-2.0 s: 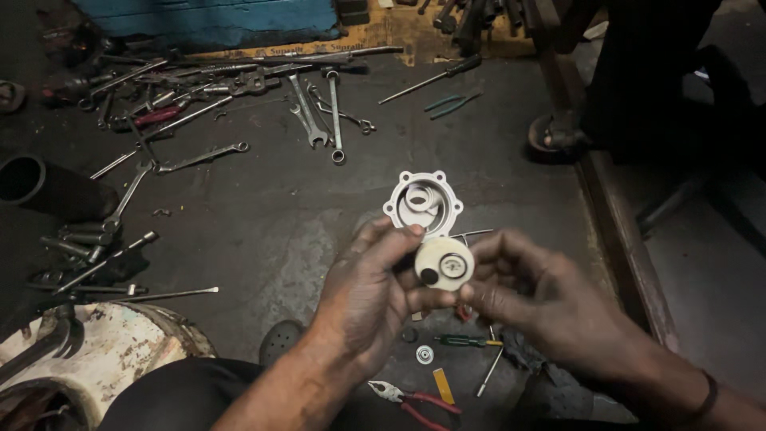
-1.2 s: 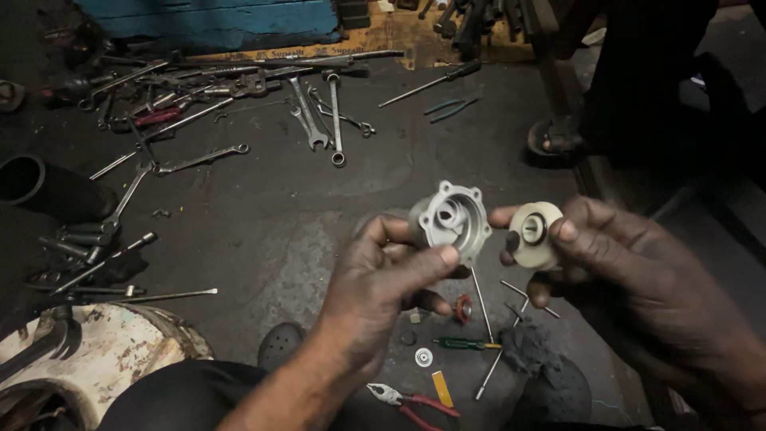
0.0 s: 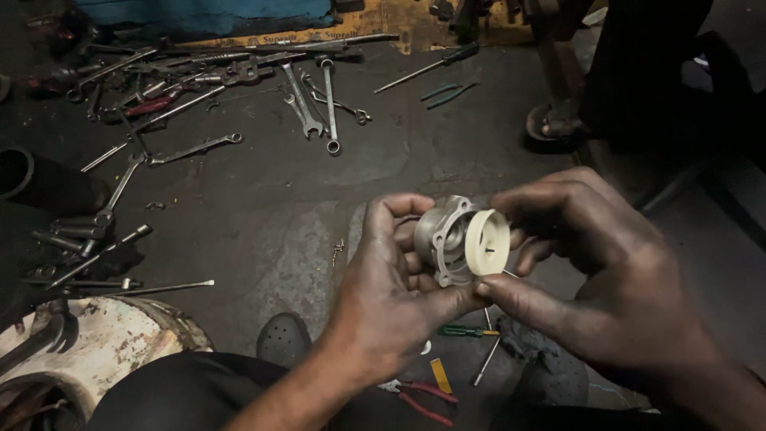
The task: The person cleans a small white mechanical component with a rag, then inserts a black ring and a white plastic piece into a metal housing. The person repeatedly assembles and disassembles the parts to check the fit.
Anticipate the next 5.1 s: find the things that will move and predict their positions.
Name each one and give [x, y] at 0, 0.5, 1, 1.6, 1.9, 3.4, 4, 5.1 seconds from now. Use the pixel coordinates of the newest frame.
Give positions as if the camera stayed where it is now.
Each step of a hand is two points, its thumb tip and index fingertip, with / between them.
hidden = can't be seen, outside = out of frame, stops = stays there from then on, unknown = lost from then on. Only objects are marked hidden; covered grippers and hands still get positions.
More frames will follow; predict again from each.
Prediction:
silver metal housing: [446, 241] [449, 245] [451, 246] [451, 246] [448, 242] [484, 251] [480, 255] [446, 239]
round white plastic insert: [487, 242] [474, 250] [472, 249] [474, 250] [473, 246] hidden hidden [470, 232]
left hand: [480, 288]/[430, 210] [476, 291]/[432, 214] [479, 292]/[434, 215] [476, 293]/[436, 215] [476, 290]/[432, 211] [486, 308]/[473, 219] [486, 295]/[473, 223] [445, 268]/[441, 198]
right hand: [489, 292]/[501, 209] [471, 296]/[488, 209] [466, 296]/[486, 211] [469, 292]/[497, 225] [470, 289]/[489, 220] [527, 235]/[479, 244] [515, 238]/[476, 241] [471, 281]/[469, 231]

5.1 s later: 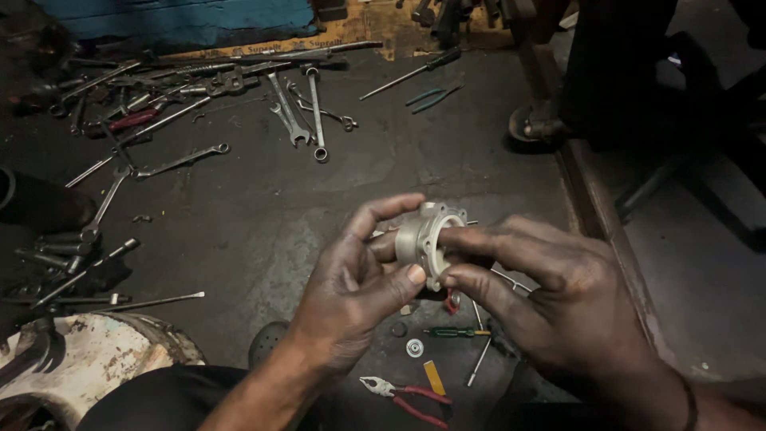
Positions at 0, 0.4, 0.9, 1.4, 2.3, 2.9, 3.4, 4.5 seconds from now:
silver metal housing: [426, 242] [424, 243] [429, 235] [432, 249] [441, 259] [446, 272] [441, 264] [443, 270]
round white plastic insert: [449, 235] [442, 233] [434, 235] [443, 250] [454, 280] [447, 277] [443, 267] [444, 274]
left hand: [424, 271]/[420, 202] [420, 267]/[418, 204] [391, 249]/[421, 202] [396, 250]/[433, 220] [436, 265]/[448, 225] [430, 255]/[457, 233] [425, 245]/[455, 225] [431, 253]/[458, 230]
right hand: [451, 283]/[447, 234] [450, 280]/[437, 241] [477, 267]/[473, 241] [458, 303]/[456, 275] [465, 272]/[470, 240] [469, 247]/[435, 251] [469, 231]/[430, 240] [467, 249]/[432, 244]

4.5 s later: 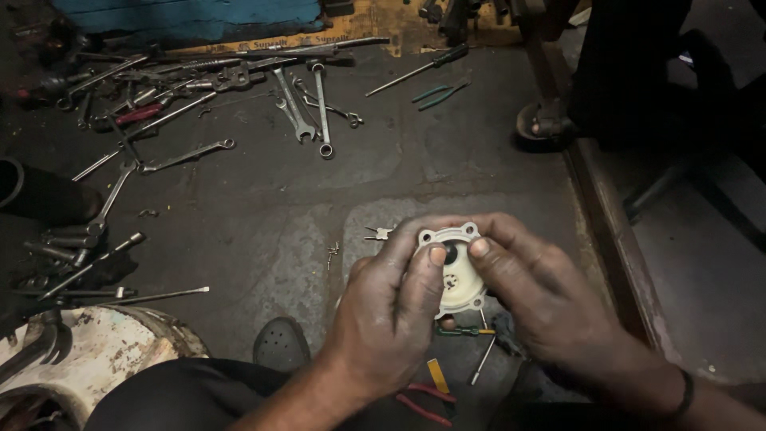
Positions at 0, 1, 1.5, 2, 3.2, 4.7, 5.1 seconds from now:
silver metal housing: [451, 268] [437, 260] [428, 232] [392, 270] [387, 258] [408, 259] [427, 251]
round white plastic insert: [452, 272] [437, 262] [439, 234] [468, 240] [481, 254] [519, 250] [508, 251]
small black rubber ring: hidden hidden hidden [457, 229] [441, 255] [454, 250] [437, 248]
left hand: [440, 251]/[466, 228] [416, 241]/[451, 231] [410, 229]/[431, 194] [387, 207]/[396, 226] [434, 255]/[425, 249] [403, 234]/[408, 225] [411, 250]/[425, 214]
right hand: [475, 247]/[440, 242] [465, 250]/[445, 256] [435, 283]/[439, 255] [503, 249]/[497, 247] [514, 258]/[499, 265] [473, 249]/[468, 247] [454, 255]/[456, 238]

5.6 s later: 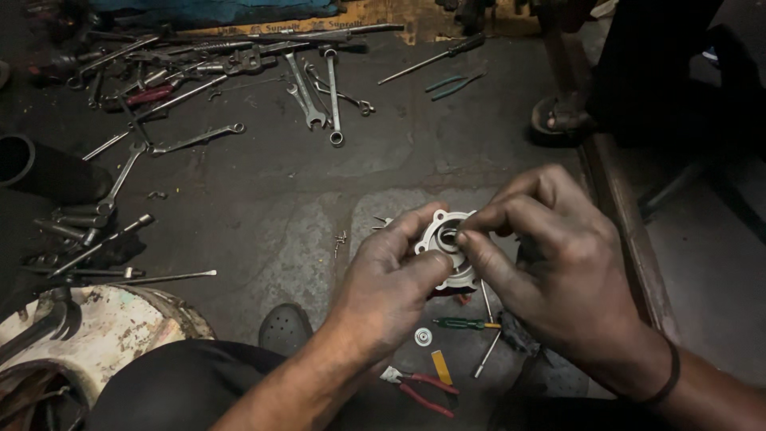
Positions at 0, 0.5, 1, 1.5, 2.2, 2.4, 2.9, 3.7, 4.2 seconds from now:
left hand: [447, 259]/[444, 206] [445, 263]/[442, 210] [446, 256]/[457, 211] [446, 251]/[454, 210] [436, 239]/[457, 213] [436, 242]/[457, 216] [433, 240]/[454, 220] [439, 245]/[457, 225] [431, 228]/[457, 221]
right hand: [466, 240]/[475, 224] [467, 242]/[474, 228] [459, 241]/[480, 230] [463, 238]/[476, 230] [452, 246]/[462, 229] [451, 247]/[465, 234] [455, 308]/[452, 278] [455, 311]/[449, 276] [461, 278]/[466, 262]

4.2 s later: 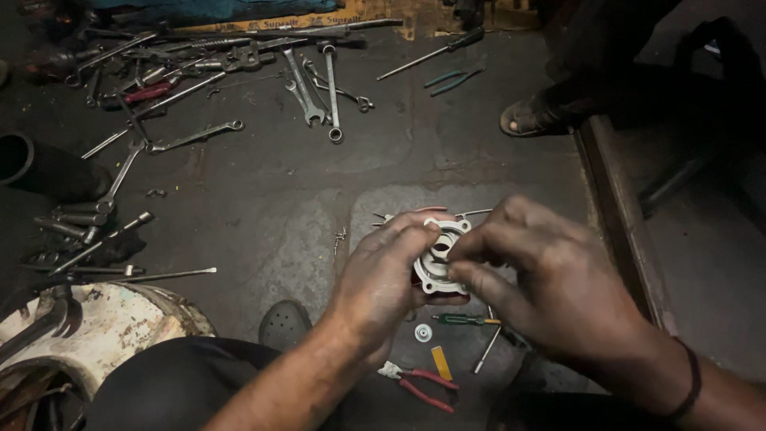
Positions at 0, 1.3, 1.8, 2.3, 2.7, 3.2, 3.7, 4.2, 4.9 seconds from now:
silver metal housing: [442, 256] [443, 254] [443, 253] [443, 253] [442, 252] [434, 243] stops
small black rubber ring: hidden [441, 245] [442, 243] [442, 242] [440, 241] [431, 230] [426, 225] [428, 227] [431, 229]
left hand: [427, 226]/[453, 219] [424, 231]/[454, 220] [424, 232]/[454, 222] [425, 234]/[456, 222] [435, 249]/[455, 220] [427, 236]/[444, 214] [424, 234]/[439, 207] [433, 236]/[445, 210] [424, 230]/[444, 209]
right hand: [456, 276]/[462, 260] [463, 274]/[459, 248] [464, 264]/[464, 242] [467, 261]/[469, 240] [464, 262]/[458, 236] [458, 281]/[440, 239] [476, 274]/[435, 226] [476, 272]/[429, 220] [473, 274]/[449, 229]

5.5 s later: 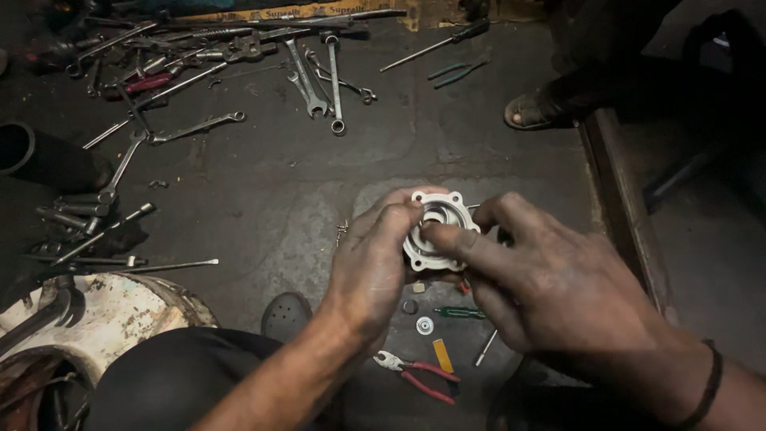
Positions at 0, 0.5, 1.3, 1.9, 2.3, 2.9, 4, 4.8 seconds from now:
silver metal housing: [438, 230] [438, 227] [450, 227] [452, 225] [453, 233] stops
round white plastic insert: hidden [543, 239] [501, 231] [481, 230] [474, 235] [470, 235] [479, 223] [474, 227]
left hand: [407, 206]/[449, 197] [405, 203]/[440, 194] [416, 218]/[438, 190] [450, 227]/[446, 189] [452, 229]/[454, 191] [448, 230]/[452, 194] [445, 219]/[456, 194] [441, 232]/[449, 201]
right hand: [473, 286]/[432, 232] [557, 274]/[519, 204] [508, 272]/[502, 203] [490, 269]/[494, 199] [475, 266]/[486, 204] [473, 273]/[487, 209] [507, 253]/[495, 209] [494, 245]/[480, 214]

